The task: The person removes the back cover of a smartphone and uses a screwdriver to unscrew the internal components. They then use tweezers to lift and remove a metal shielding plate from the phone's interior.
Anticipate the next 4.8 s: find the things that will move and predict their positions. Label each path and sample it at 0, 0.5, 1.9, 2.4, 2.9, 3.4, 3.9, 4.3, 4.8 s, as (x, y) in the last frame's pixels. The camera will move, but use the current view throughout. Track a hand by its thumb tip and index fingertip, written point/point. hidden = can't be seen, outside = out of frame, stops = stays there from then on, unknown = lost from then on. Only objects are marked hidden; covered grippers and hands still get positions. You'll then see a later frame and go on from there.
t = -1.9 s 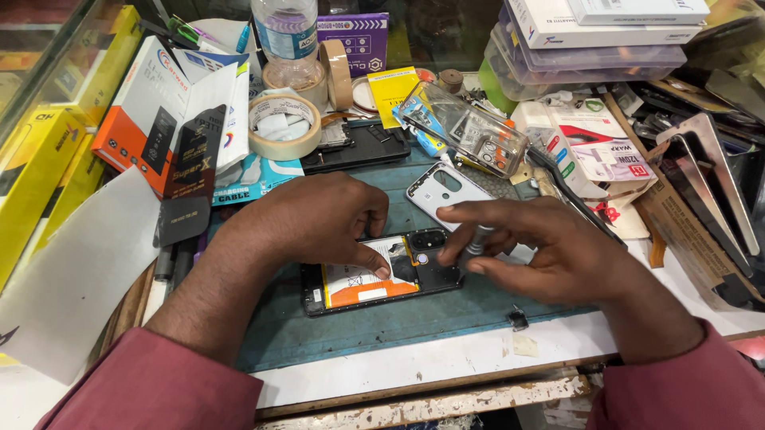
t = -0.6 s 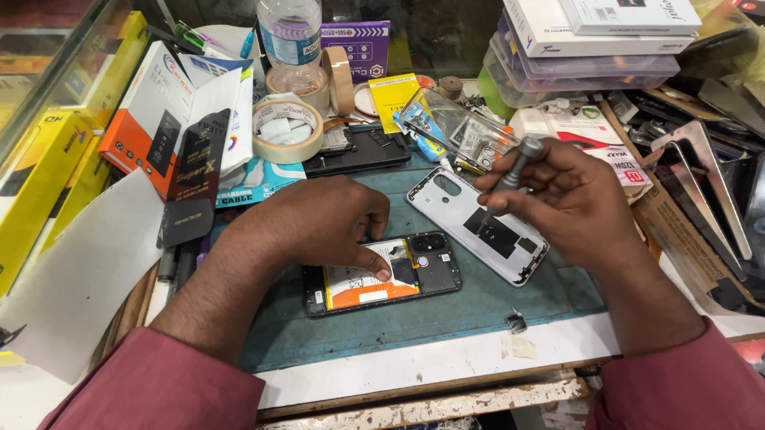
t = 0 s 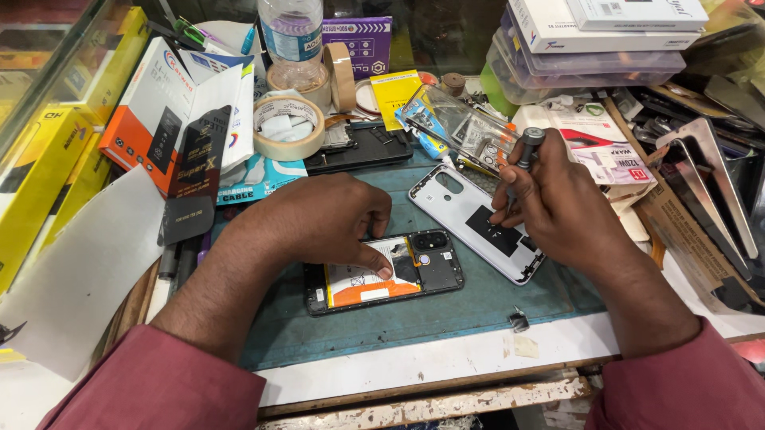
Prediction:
grey precision screwdriver: (521, 167) (487, 194) (473, 242) (473, 235) (476, 235) (473, 237) (463, 231) (492, 200) (516, 164)
right hand: (509, 170)/(527, 169) (477, 214)/(479, 148) (471, 263)/(455, 225) (476, 248)/(445, 192) (501, 241)/(445, 202) (468, 256)/(446, 203) (467, 256)/(443, 192) (484, 226)/(479, 148) (507, 182)/(525, 176)

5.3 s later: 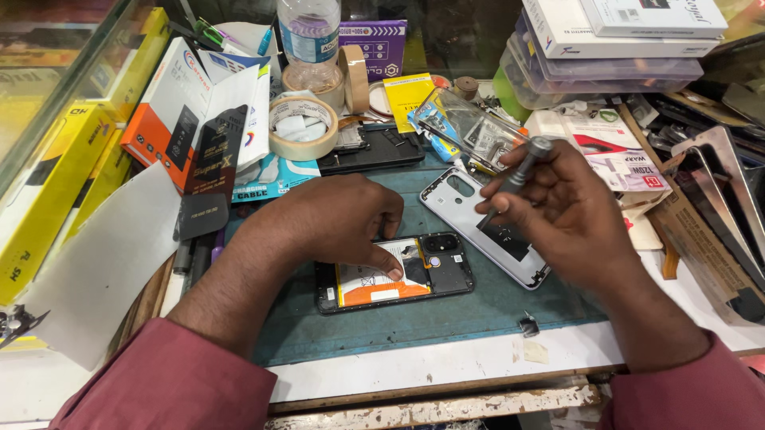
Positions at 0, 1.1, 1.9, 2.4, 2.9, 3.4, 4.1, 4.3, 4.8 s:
grey precision screwdriver: (516, 177) (484, 214) (484, 221) (480, 223) (481, 222) (484, 211) (523, 179) (524, 172) (532, 166)
right hand: (502, 201)/(507, 162) (467, 240)/(474, 182) (482, 231)/(464, 178) (505, 230)/(461, 177) (500, 231)/(458, 178) (486, 230)/(470, 160) (513, 190)/(513, 164) (514, 183)/(531, 178) (517, 173)/(536, 161)

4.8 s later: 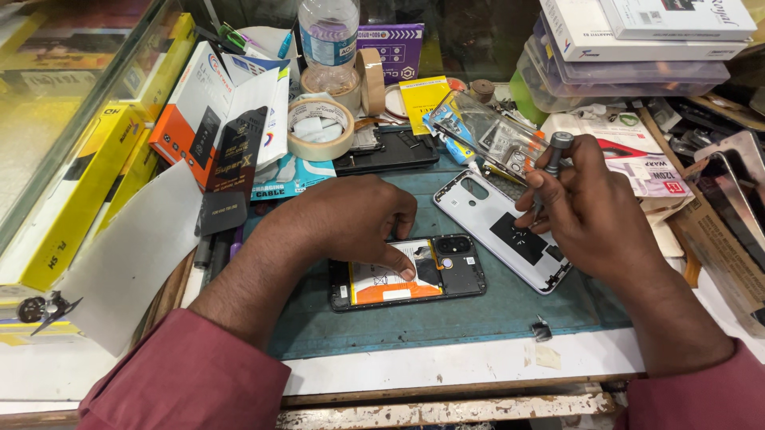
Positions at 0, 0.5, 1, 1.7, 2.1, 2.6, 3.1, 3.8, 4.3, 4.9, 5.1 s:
grey precision screwdriver: (550, 171) (498, 206) (489, 218) (487, 227) (481, 236) (484, 227) (485, 225) (483, 226) (482, 231) (489, 221) (489, 219)
right hand: (535, 177)/(554, 166) (488, 227)/(502, 154) (479, 235)/(482, 179) (472, 248)/(472, 193) (476, 258)/(462, 214) (493, 248)/(470, 188) (485, 244)/(471, 185) (484, 248)/(471, 188) (504, 239)/(467, 192) (483, 239)/(478, 170) (488, 241)/(490, 155)

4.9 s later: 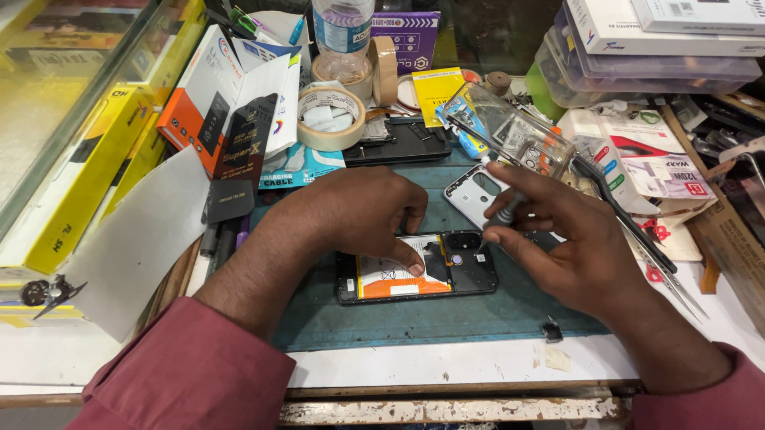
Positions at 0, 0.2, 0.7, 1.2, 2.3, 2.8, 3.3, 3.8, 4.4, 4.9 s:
grey precision screwdriver: (503, 217) (504, 216) (546, 184) (566, 169) (512, 219) (516, 228) stops
opened black smartphone with exposed battery: (416, 268) (416, 268) (416, 269) (415, 297) stops
left hand: (412, 278)/(403, 231) (413, 279)/(403, 231) (411, 283)/(411, 231) (412, 311)/(413, 259) (413, 317)/(413, 262) (410, 314)/(411, 262) (401, 296)/(378, 259) (384, 281)/(362, 244) (390, 285)/(371, 249) (389, 284)/(372, 249)
right hand: (496, 236)/(494, 165) (502, 238)/(508, 149) (537, 198)/(539, 165) (549, 178)/(582, 175) (492, 244)/(494, 187) (498, 250)/(499, 203) (502, 242)/(501, 193) (511, 239)/(497, 173) (531, 242)/(494, 183) (516, 242)/(494, 182)

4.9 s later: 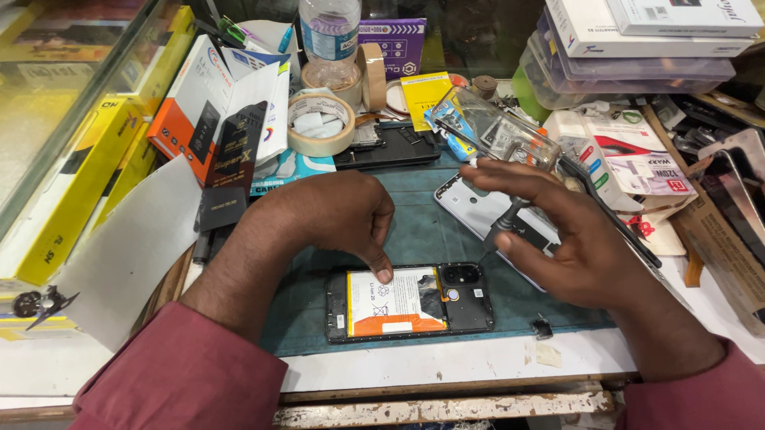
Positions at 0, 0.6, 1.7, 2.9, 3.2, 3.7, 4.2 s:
grey precision screwdriver: (502, 226) (502, 229) (551, 172) (486, 216) (487, 216) (478, 231) (489, 223)
right hand: (503, 241)/(480, 183) (516, 246)/(477, 197) (538, 184)/(547, 167) (482, 234)/(478, 210) (481, 236)/(481, 215) (476, 253)/(468, 194) (478, 240)/(471, 178)

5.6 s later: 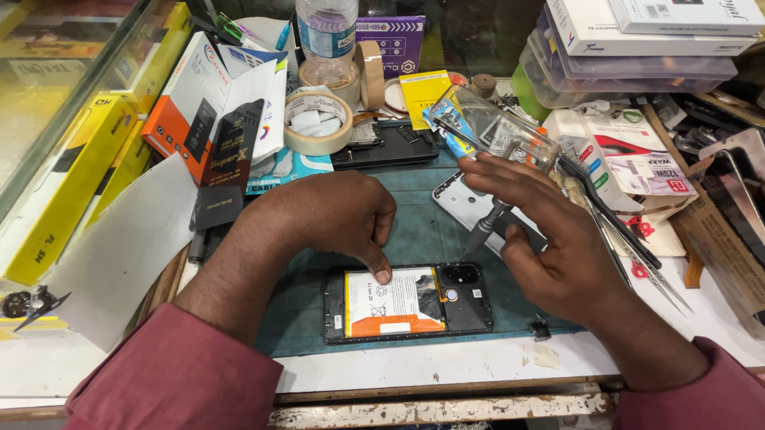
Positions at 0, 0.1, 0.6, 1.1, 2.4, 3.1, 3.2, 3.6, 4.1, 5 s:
grey precision screwdriver: (484, 227) (482, 227) (484, 224) (484, 227) (484, 232) (482, 232) (480, 233) (484, 225) (520, 191) (552, 170)
left hand: (380, 287)/(367, 249) (380, 287)/(367, 247) (379, 285)/(368, 247) (387, 279)/(371, 249) (399, 267)/(371, 244) stops
right hand: (515, 234)/(469, 178) (492, 239)/(473, 172) (486, 242)/(475, 173) (486, 243)/(474, 174) (506, 241)/(467, 185) (496, 245)/(469, 190) (490, 251)/(470, 189) (479, 249)/(472, 172) (511, 215)/(508, 160) (537, 182)/(559, 174)

